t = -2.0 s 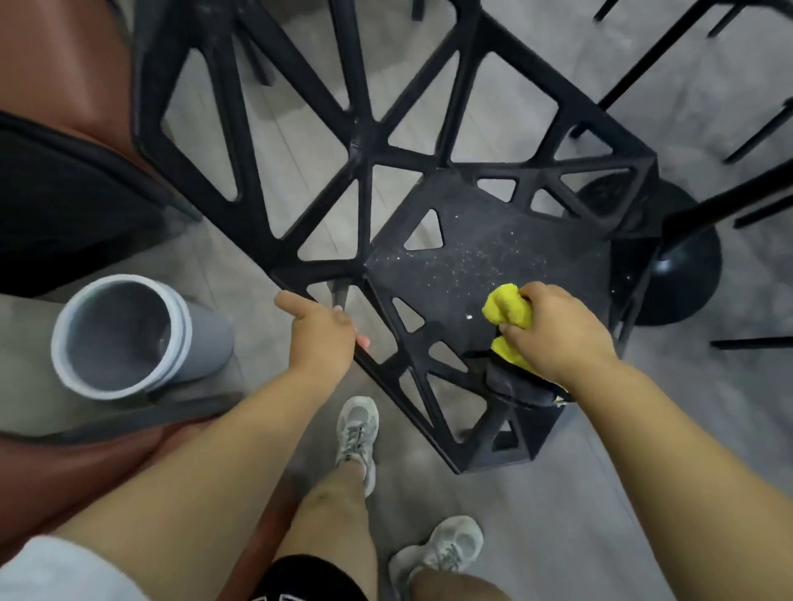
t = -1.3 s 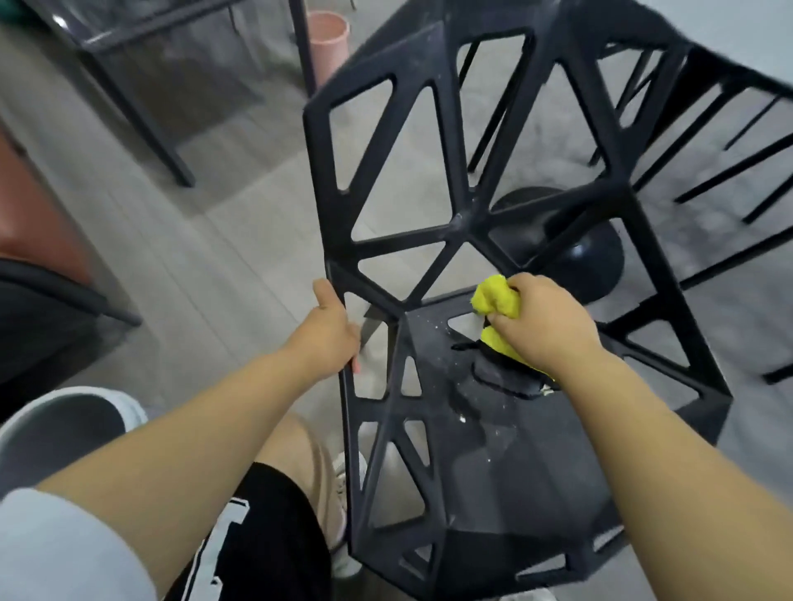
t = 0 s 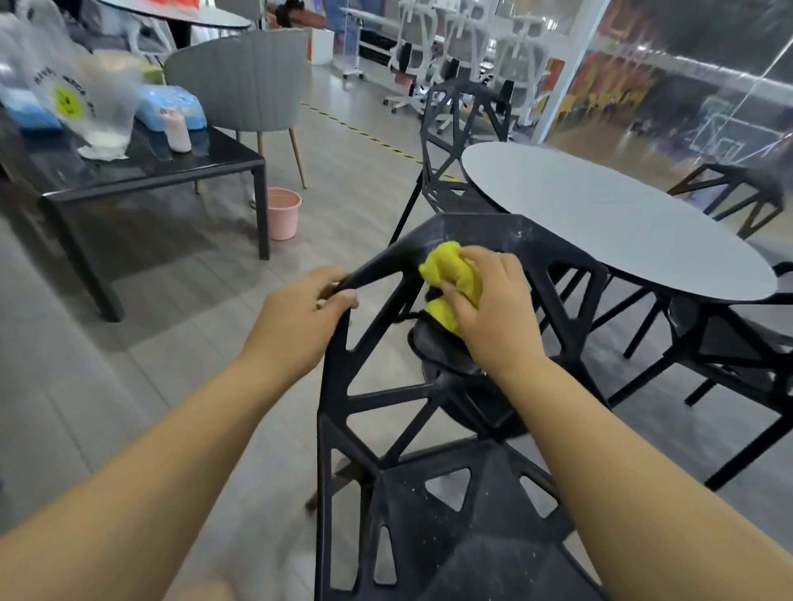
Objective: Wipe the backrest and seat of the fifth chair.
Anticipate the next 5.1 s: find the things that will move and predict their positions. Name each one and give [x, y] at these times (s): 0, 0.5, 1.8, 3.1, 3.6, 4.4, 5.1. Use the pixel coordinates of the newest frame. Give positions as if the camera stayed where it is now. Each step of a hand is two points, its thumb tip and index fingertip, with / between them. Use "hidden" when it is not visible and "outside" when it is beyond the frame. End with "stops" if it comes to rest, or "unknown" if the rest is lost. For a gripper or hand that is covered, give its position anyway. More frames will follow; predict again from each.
black geometric lattice chair: [446, 446] [438, 434] [445, 445] [456, 426] [429, 401] [454, 402] [453, 398]
yellow and gray cleaning cloth: [447, 295] [403, 290] [440, 251] [492, 230] [507, 236] [576, 255] [542, 257]
left hand: [351, 295]/[362, 291] [343, 284]/[361, 286] [343, 300]/[349, 303] [396, 239]/[388, 260] [380, 220]/[375, 238] [415, 213]/[411, 205] [446, 217]/[436, 187]
right hand: [443, 279]/[456, 247] [409, 274]/[407, 238] [452, 250]/[455, 230] [518, 218]/[511, 204] [515, 232]/[520, 208] [601, 254]/[598, 239] [555, 256]/[554, 240]

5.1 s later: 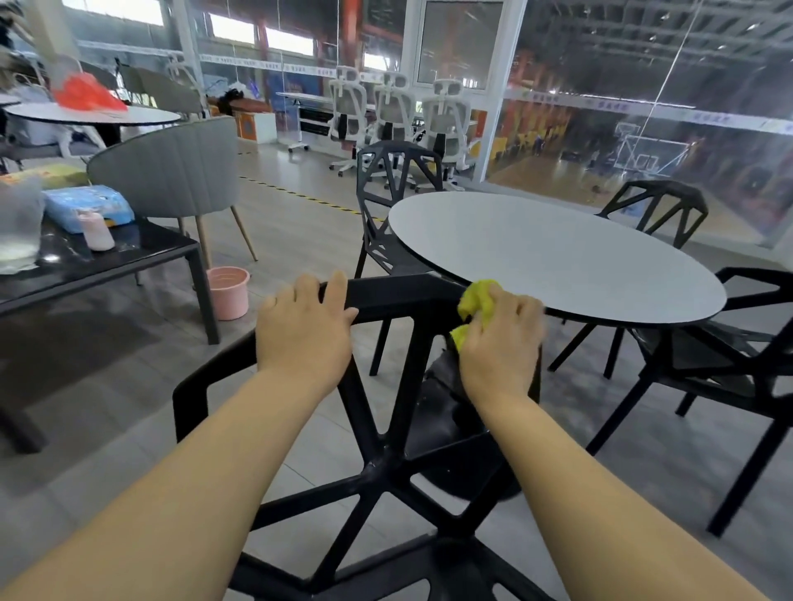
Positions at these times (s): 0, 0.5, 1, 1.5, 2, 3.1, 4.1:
black geometric lattice chair: [390, 527] [390, 544] [380, 569] [372, 570] [374, 576] [378, 571] [382, 576]
yellow and gray cleaning cloth: [471, 320] [423, 365] [389, 451] [342, 374] [359, 419] [321, 511] [343, 559]
left hand: [349, 297]/[334, 264] [316, 339]/[300, 285] [269, 368]/[266, 309] [262, 365]/[259, 320] [260, 376]/[253, 322] [195, 486]/[209, 461] [204, 520]/[208, 516]
right hand: [484, 317]/[480, 298] [436, 372]/[436, 344] [400, 480]/[397, 438] [354, 374]/[343, 344] [375, 424]/[368, 396] [328, 511]/[328, 493] [351, 565]/[355, 551]

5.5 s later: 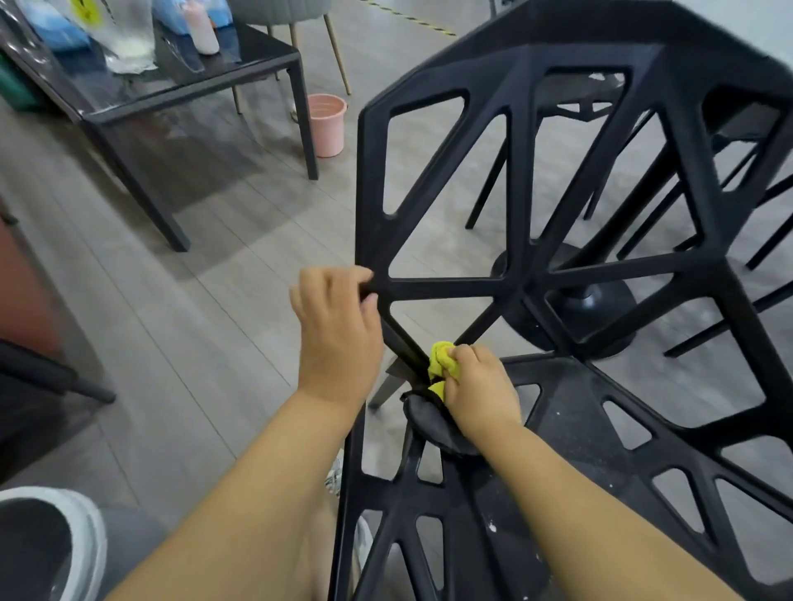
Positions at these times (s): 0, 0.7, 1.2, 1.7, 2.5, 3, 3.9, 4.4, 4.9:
black geometric lattice chair: [514, 357] [523, 352] [522, 351] [527, 351] [536, 342] [532, 339] [533, 345] [525, 353] [538, 355]
yellow and gray cleaning cloth: [440, 378] [604, 301] [567, 227] [546, 269] [731, 214] [686, 135] [653, 279] [578, 284] [605, 304]
left hand: [367, 292]/[366, 274] [480, 268]/[468, 270] [479, 270]/[472, 272] [475, 281]/[474, 280] [531, 262]/[537, 216] [513, 257]/[529, 220] [504, 289]/[526, 245] [494, 301]/[506, 276] [506, 329]/[506, 282]
right hand: [453, 366]/[454, 345] [612, 306]/[626, 293] [575, 235]/[582, 218] [563, 280]/[565, 255] [749, 210]/[759, 198] [711, 127]/[722, 107] [663, 273]/[681, 266] [553, 302]/[584, 271] [618, 319]/[618, 287]

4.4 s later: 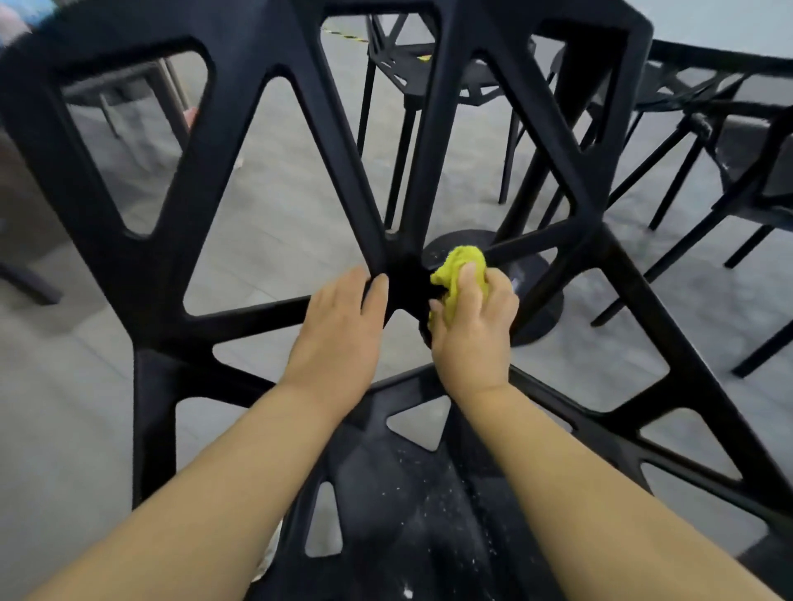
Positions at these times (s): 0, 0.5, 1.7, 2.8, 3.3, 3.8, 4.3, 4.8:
black geometric lattice chair: [409, 372] [421, 372] [394, 394] [414, 398] [468, 372] [474, 396] [478, 419] [466, 429]
yellow and gray cleaning cloth: [457, 279] [490, 297] [445, 364] [313, 457] [377, 540] [377, 476] outside outside
left hand: [362, 315]/[374, 282] [371, 350]/[378, 289] [289, 347]/[304, 289] [213, 418]/[197, 367] [291, 355]/[273, 305] [277, 469]/[275, 496] [271, 488]/[266, 519] [274, 516]/[242, 577]
right hand: [436, 303]/[460, 262] [509, 311]/[496, 275] [456, 379]/[456, 340] [318, 489]/[312, 424] [364, 559]/[377, 499] [373, 488]/[400, 445] outside outside

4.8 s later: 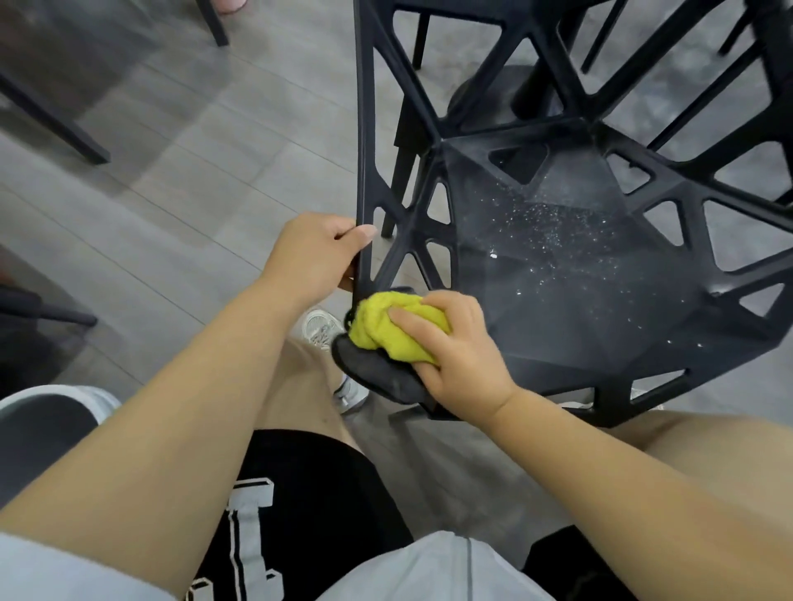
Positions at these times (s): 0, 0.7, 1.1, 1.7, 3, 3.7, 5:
black geometric lattice chair: [523, 134] [510, 120] [496, 109] [490, 101] [518, 112] [511, 128] [500, 133]
yellow and gray cleaning cloth: [390, 335] [381, 117] [391, 246] [392, 189] [444, 132] [446, 156] [591, 143]
left hand: [370, 221]/[354, 257] [344, 206]/[374, 216] [342, 111]/[367, 125] [348, 101]/[355, 144] [396, 156]/[398, 160] [399, 187]/[409, 173] [397, 196]/[406, 186]
right hand: [410, 341]/[392, 304] [389, 107]/[397, 65] [408, 267]/[386, 215] [409, 208]/[386, 172] [454, 167]/[442, 123] [455, 189]/[442, 159] [575, 165]/[576, 127]

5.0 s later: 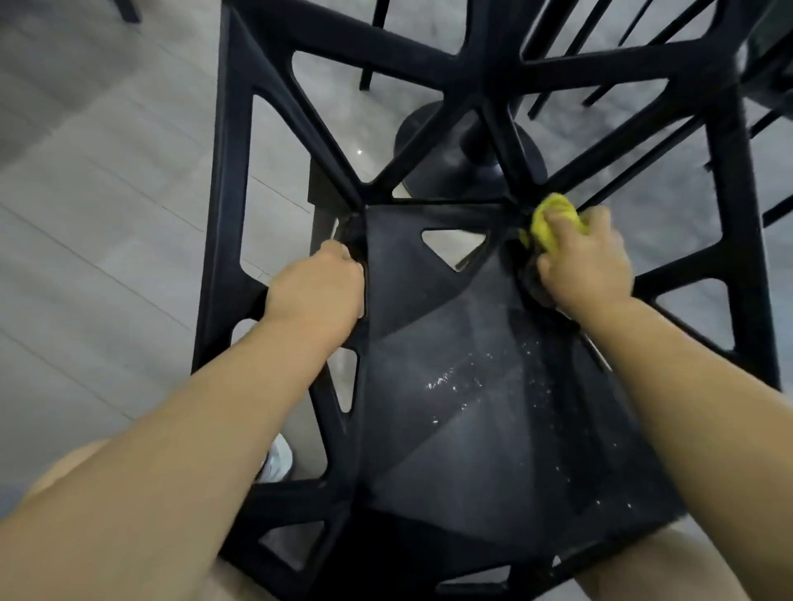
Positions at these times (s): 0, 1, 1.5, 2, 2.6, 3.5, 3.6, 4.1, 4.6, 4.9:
black geometric lattice chair: [452, 213] [465, 219] [501, 199] [511, 215] [517, 230] [479, 255] [475, 260] [496, 255] [501, 237] [483, 217]
yellow and gray cleaning cloth: [550, 229] [437, 389] [396, 389] [513, 368] [532, 443] [377, 522] [376, 538] [670, 475] [614, 450] [570, 428]
left hand: [320, 277]/[334, 261] [352, 333]/[344, 313] [392, 298]/[383, 274] [398, 389]/[385, 337] [342, 425]/[343, 407] [321, 439]/[317, 399] [317, 440]/[314, 404] [456, 522]/[426, 420] [481, 555]/[487, 428] [413, 521]/[439, 397]
right hand: [531, 251]/[534, 208] [450, 422]/[422, 368] [405, 421]/[396, 361] [515, 394]/[535, 353] [521, 474]/[541, 424] [367, 557]/[387, 499] [380, 578]/[378, 523] [654, 503]/[696, 466] [610, 481]/[620, 424] [561, 444]/[580, 390]

